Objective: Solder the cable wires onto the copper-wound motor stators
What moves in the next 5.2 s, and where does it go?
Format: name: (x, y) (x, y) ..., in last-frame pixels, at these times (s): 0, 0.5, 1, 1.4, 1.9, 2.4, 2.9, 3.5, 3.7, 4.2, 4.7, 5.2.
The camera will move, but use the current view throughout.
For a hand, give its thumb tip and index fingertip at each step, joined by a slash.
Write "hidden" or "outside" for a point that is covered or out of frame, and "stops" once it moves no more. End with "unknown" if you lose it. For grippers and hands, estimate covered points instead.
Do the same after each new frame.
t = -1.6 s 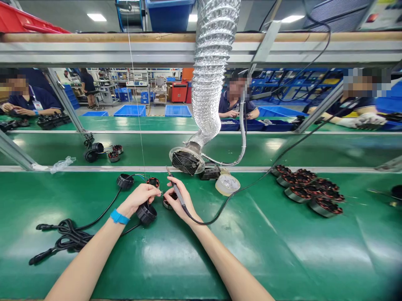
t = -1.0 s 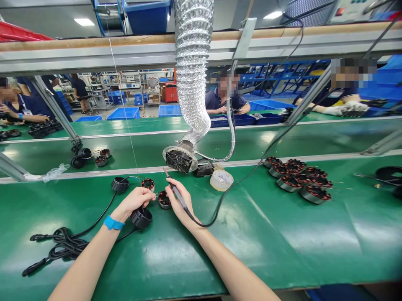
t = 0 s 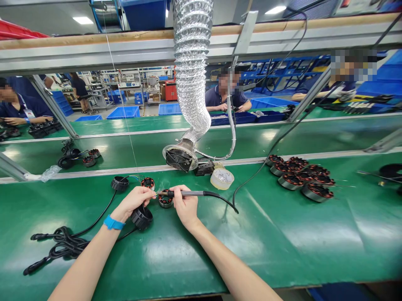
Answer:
soldering iron: (187, 193) (188, 193) (188, 193) (174, 196) (165, 196) (166, 198) (173, 198) (174, 197) (173, 198) (177, 196) (188, 198) (187, 198)
right hand: (176, 187)/(170, 192) (177, 186)/(171, 190) (177, 186)/(171, 189) (165, 191)/(161, 180) (161, 194)/(154, 183) (162, 196)/(155, 184) (165, 199)/(161, 183) (162, 205)/(163, 182) (162, 205)/(162, 183) (164, 196)/(165, 181) (176, 190)/(170, 196) (175, 191)/(169, 196)

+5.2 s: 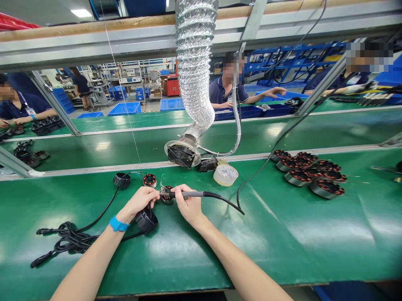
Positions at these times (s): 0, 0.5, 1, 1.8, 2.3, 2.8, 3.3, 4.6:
soldering iron: (190, 194) (191, 193) (187, 197) (173, 195) stops
right hand: (177, 188)/(171, 192) (179, 185)/(173, 189) (176, 186)/(170, 185) (164, 199)/(161, 180) stops

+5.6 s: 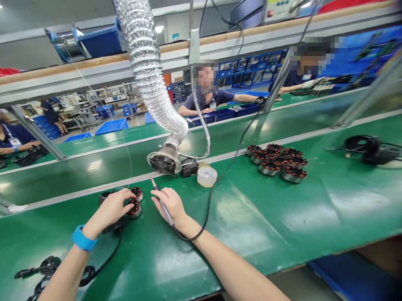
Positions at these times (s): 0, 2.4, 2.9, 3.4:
right hand: (155, 197)/(152, 192) (248, 225)/(242, 215) unknown

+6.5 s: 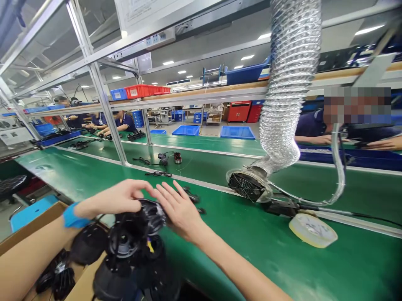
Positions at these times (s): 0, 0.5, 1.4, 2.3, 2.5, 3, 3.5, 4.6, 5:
bundle of black capped cables: (141, 226) (187, 199) (219, 248) (220, 255) (217, 254) (216, 257) (216, 256) (216, 258) (218, 254)
right hand: (162, 216)/(154, 193) (214, 202)/(211, 192) (222, 271)/(231, 268) (196, 210)/(184, 204) (187, 208)/(177, 200) (180, 218)/(176, 203) (184, 207)/(183, 197) (186, 208)/(185, 193) (216, 196)/(232, 184)

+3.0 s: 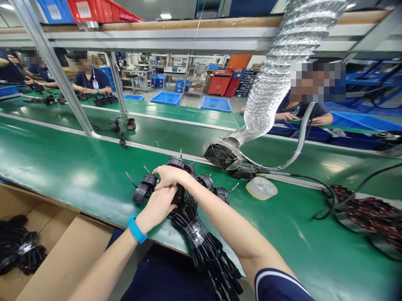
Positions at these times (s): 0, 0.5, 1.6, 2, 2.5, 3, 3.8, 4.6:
left hand: (174, 204)/(180, 187) (170, 201)/(179, 188) (125, 202)/(108, 191) (131, 190)/(118, 201) (167, 183)/(168, 169) (159, 180)/(145, 168) (194, 189)/(187, 195) (184, 184)/(179, 192)
right hand: (156, 190)/(152, 175) (161, 180)/(160, 169) (163, 180)/(162, 165) (196, 168)/(214, 154) (215, 181)/(245, 163) (163, 171)/(170, 148) (199, 191)/(198, 199) (196, 182)/(194, 185)

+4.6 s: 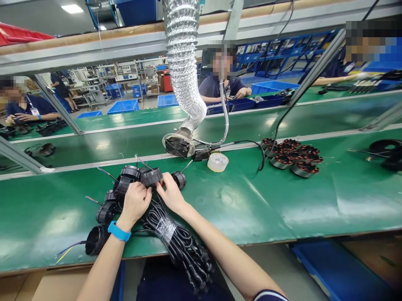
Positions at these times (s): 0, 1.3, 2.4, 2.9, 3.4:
bundle of black capped cables: (159, 221) (157, 218) (161, 190) (174, 187) (177, 183)
left hand: (150, 189)/(148, 198) (156, 186)/(155, 173) (129, 188)/(118, 198) (142, 185)/(129, 201) (112, 68)/(112, 87)
right hand: (158, 182)/(158, 185) (171, 253)/(161, 219) (178, 184)/(165, 180) (162, 161)/(157, 160) (143, 166)/(145, 166)

